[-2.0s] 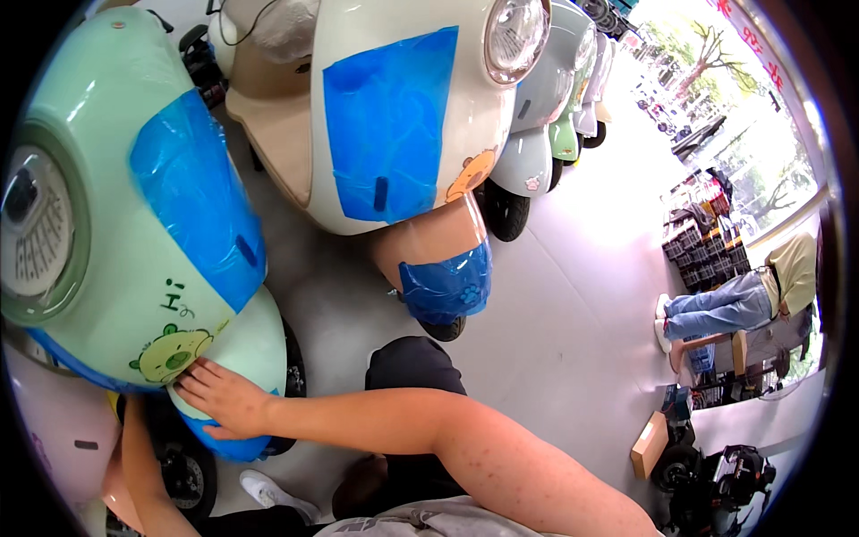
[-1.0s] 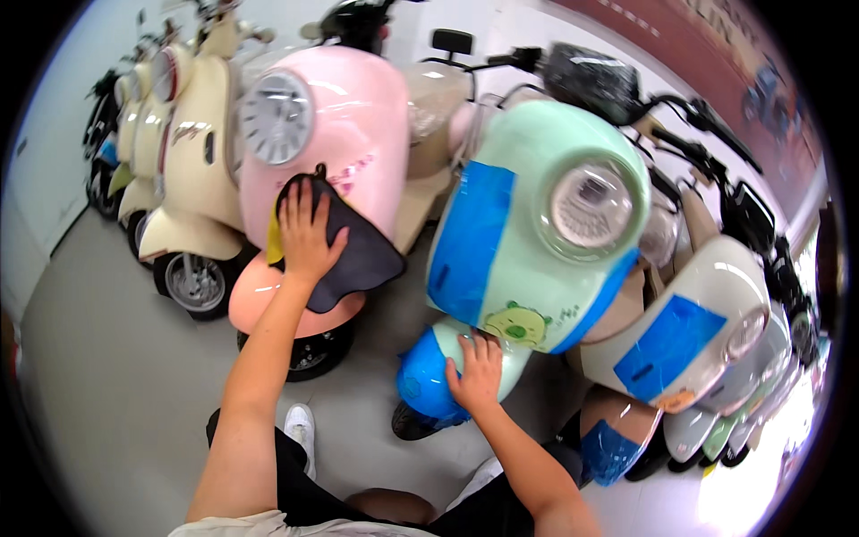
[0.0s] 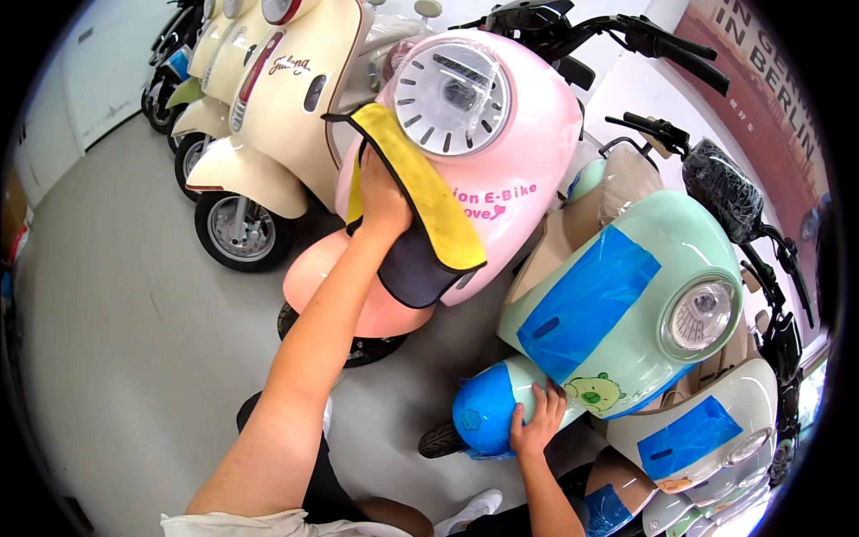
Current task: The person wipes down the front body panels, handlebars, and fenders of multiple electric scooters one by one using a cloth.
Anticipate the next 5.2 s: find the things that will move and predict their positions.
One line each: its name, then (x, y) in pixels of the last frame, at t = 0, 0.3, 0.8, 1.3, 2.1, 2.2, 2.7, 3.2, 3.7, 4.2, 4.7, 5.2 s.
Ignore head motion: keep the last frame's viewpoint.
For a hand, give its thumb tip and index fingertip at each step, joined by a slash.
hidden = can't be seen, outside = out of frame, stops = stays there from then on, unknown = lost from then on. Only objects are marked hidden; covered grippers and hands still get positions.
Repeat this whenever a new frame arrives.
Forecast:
yellow and gray cleaning cloth: (416, 208) (407, 200) (422, 190) (406, 137) (437, 128) (437, 131) (440, 140) (441, 144) (444, 158) (420, 173) (373, 254) (387, 245)
left hand: (421, 170)/(402, 139) (410, 156)/(394, 125) (426, 128)/(403, 99) (416, 60)/(412, 42) (482, 74)/(458, 35) (478, 74)/(452, 33) (472, 86)/(447, 39) (472, 94)/(442, 43) (467, 109)/(434, 57) (451, 149)/(417, 101) (407, 247)/(375, 207) (430, 256)/(407, 219)

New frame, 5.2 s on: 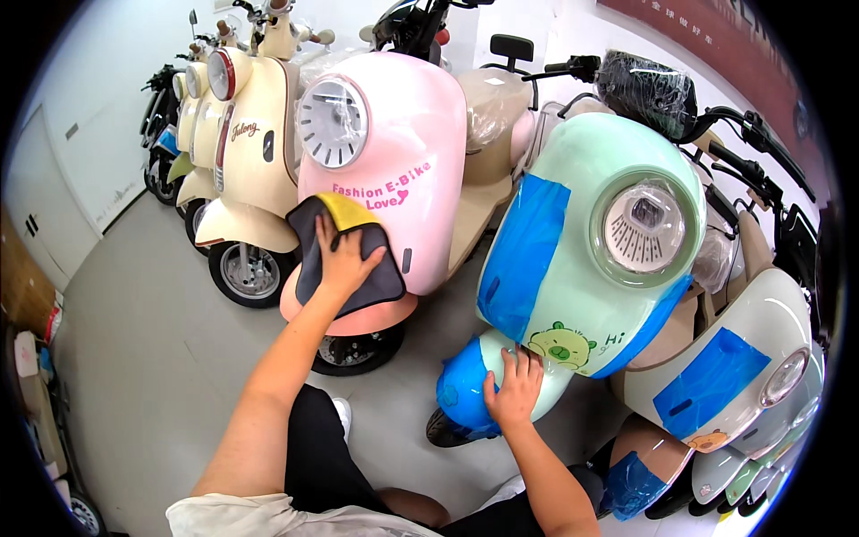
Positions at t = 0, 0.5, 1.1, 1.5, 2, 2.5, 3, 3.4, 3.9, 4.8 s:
yellow and gray cleaning cloth: (345, 252) (404, 138) (391, 108) (377, 101) (360, 92) (330, 95) (295, 182) (296, 229) (297, 275) (282, 339)
left hand: (384, 253)/(358, 227) (447, 137)/(439, 87) (435, 78)/(393, 55) (414, 61)/(377, 62) (392, 52)/(374, 76) (367, 50)/(363, 73) (333, 101)/(344, 113) (326, 177)/(336, 183) (324, 238)/(331, 238) (301, 307)/(289, 284)

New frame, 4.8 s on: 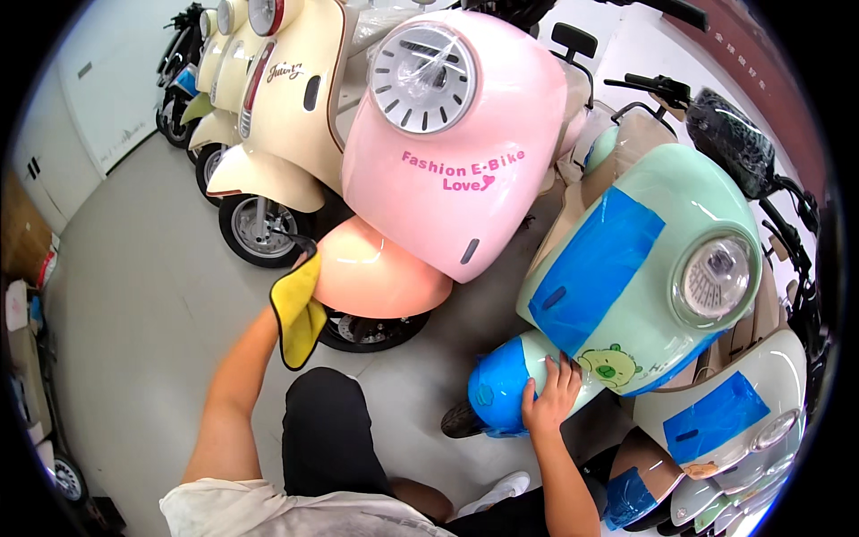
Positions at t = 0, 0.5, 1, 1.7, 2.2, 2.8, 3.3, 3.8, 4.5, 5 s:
yellow and gray cleaning cloth: (298, 306) (346, 272) (354, 269) (352, 268) (345, 271) (347, 277) (349, 268) (346, 271) (325, 257) (243, 158)
round brown stool: (420, 501) (420, 501) (420, 501) (420, 501) (388, 500) (381, 500) (318, 460) (273, 400) (235, 381) (235, 381)
left hand: (323, 273)/(312, 247) (387, 277)/(359, 244) (391, 276)/(360, 241) (387, 276)/(355, 236) (385, 275)/(350, 237) (386, 279)/(363, 232) (389, 290)/(376, 259) (374, 308)/(391, 270) (337, 260)/(341, 239) (260, 155)/(251, 126)
right hand: (534, 382)/(551, 360) (532, 374)/(550, 353) (535, 373)/(553, 352) (459, 407)/(463, 389) (380, 479)/(394, 470) (374, 486)/(394, 497) (319, 464)/(339, 481) (276, 414)/(292, 429) (300, 392)/(324, 401) (250, 298)/(266, 295)

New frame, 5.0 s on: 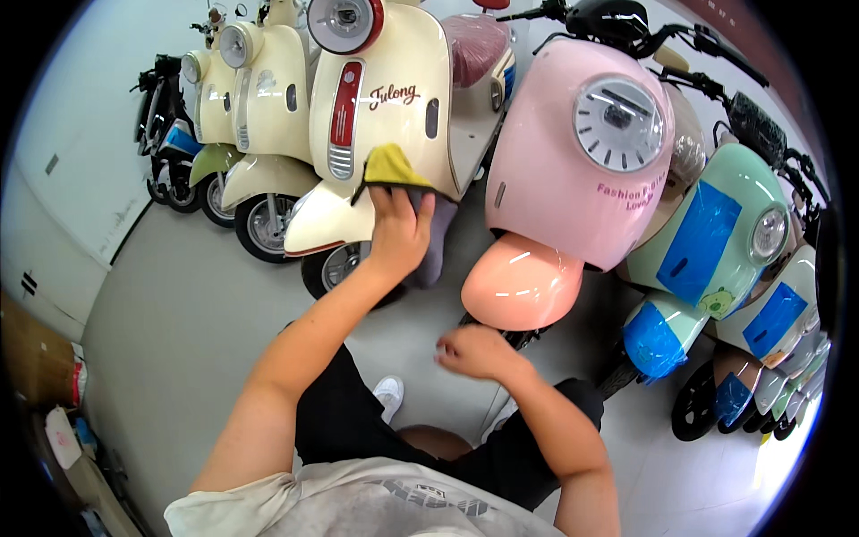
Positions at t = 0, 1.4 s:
yellow and gray cleaning cloth: (405, 208) (422, 85)
left hand: (434, 202)/(401, 167) (380, 180)/(333, 152)
right hand: (440, 357)/(446, 346) (406, 58)/(411, 19)

